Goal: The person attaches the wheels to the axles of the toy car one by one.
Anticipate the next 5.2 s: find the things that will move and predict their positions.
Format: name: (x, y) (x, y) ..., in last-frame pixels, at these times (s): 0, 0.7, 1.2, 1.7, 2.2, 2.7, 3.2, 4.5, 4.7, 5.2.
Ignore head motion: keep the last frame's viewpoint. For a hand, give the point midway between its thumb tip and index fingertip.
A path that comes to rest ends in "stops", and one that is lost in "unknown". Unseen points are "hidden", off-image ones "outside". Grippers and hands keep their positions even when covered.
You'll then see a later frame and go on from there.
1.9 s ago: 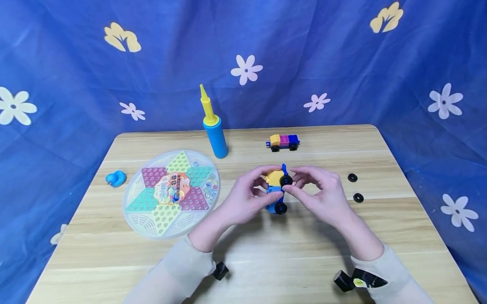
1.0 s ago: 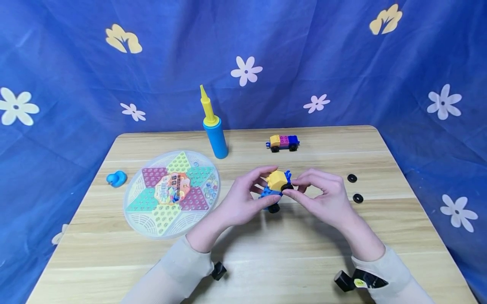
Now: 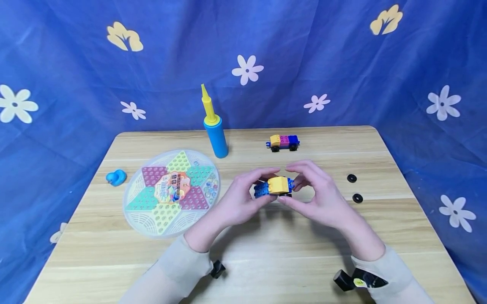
blue and yellow toy block car: (275, 187) (273, 185) (277, 178) (271, 178) (266, 177) (263, 176) (259, 178) (254, 178) stops
left hand: (265, 185) (260, 183) (247, 170) (251, 167) (250, 166) (247, 165) (245, 165) (241, 167) stops
right hand: (270, 187) (270, 189) (275, 185) (267, 189) (260, 196) (270, 189) (286, 182) (337, 180) (341, 184) (341, 194)

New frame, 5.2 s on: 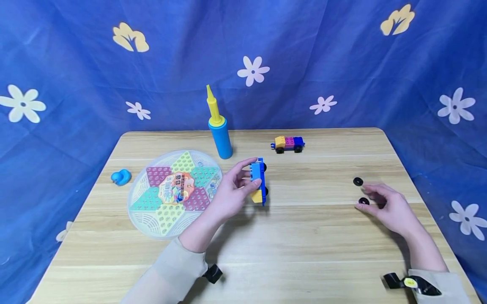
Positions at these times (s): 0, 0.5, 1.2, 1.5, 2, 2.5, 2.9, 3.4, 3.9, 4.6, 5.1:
blue and yellow toy block car: (259, 181) (259, 181) (261, 182) (263, 183) (266, 183) (270, 183) (273, 183) (276, 184) stops
black toy wheel: (364, 202) (363, 202) (357, 189) (345, 189) (325, 185) (306, 178) (296, 182) (291, 178) (287, 177) stops
left hand: (246, 169) (246, 170) (248, 171) (250, 172) (253, 172) (258, 172) (261, 172) (264, 174) (265, 175) stops
right hand: (348, 197) (349, 203) (342, 189) (329, 188) (307, 185) (287, 179) (276, 183) (269, 179) stops

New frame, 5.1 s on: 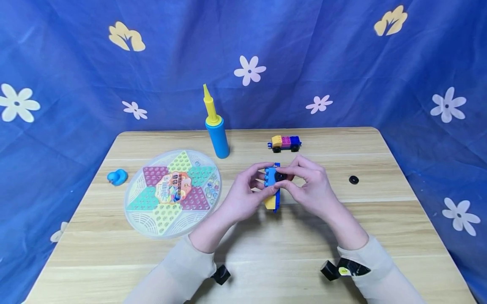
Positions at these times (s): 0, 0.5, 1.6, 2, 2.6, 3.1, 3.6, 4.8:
blue and yellow toy block car: (272, 186) (272, 186) (269, 189) (268, 185) (264, 185) stops
black toy wheel: (281, 177) (281, 178) (277, 180) (275, 174) (268, 173) stops
left hand: (263, 177) (263, 178) (261, 180) (258, 175) (252, 173) stops
right hand: (263, 178) (264, 179) (260, 182) (261, 177) (283, 172) (313, 166) (332, 168) (339, 179)

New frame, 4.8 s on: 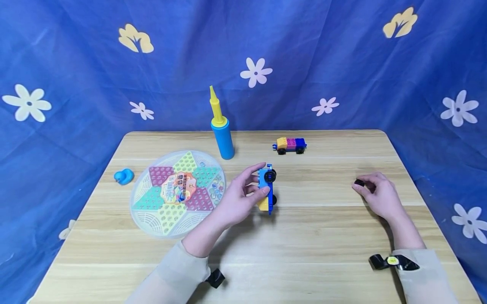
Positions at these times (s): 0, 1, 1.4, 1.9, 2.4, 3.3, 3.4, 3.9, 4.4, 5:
blue and yellow toy block car: (266, 187) (267, 181) (269, 179) (269, 176) (271, 173) stops
black toy wheel: (270, 176) (270, 169) (274, 167) (274, 164) (275, 160) stops
black toy wheel: (359, 182) (331, 178) (314, 177) (298, 180) (288, 183) (281, 187) stops
left hand: (255, 176) (254, 172) (257, 169) (258, 167) (259, 164) stops
right hand: (345, 182) (315, 178) (297, 177) (281, 182) (272, 186) (264, 191) stops

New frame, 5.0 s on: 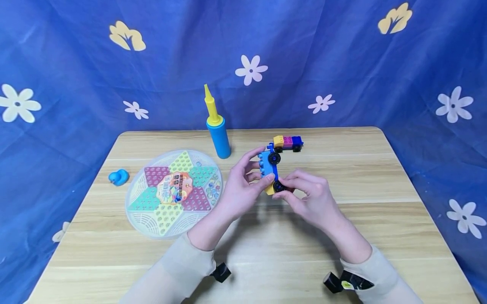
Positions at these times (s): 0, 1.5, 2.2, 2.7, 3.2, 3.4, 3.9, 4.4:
blue and yellow toy block car: (270, 171) (272, 175) (268, 176) (270, 179) (273, 183) (273, 187) (275, 188) (279, 187)
black toy wheel: (274, 158) (278, 164) (277, 169) (283, 182) hidden hidden hidden hidden
black toy wheel: (279, 186) (278, 191) (270, 194) (267, 197) hidden hidden hidden hidden
left hand: (258, 162) (260, 166) (257, 168) (261, 177) (263, 183) (262, 187) stops
right hand: (263, 191) (264, 195) (273, 186) (269, 177) (263, 183) (264, 188) (270, 191) (276, 190)

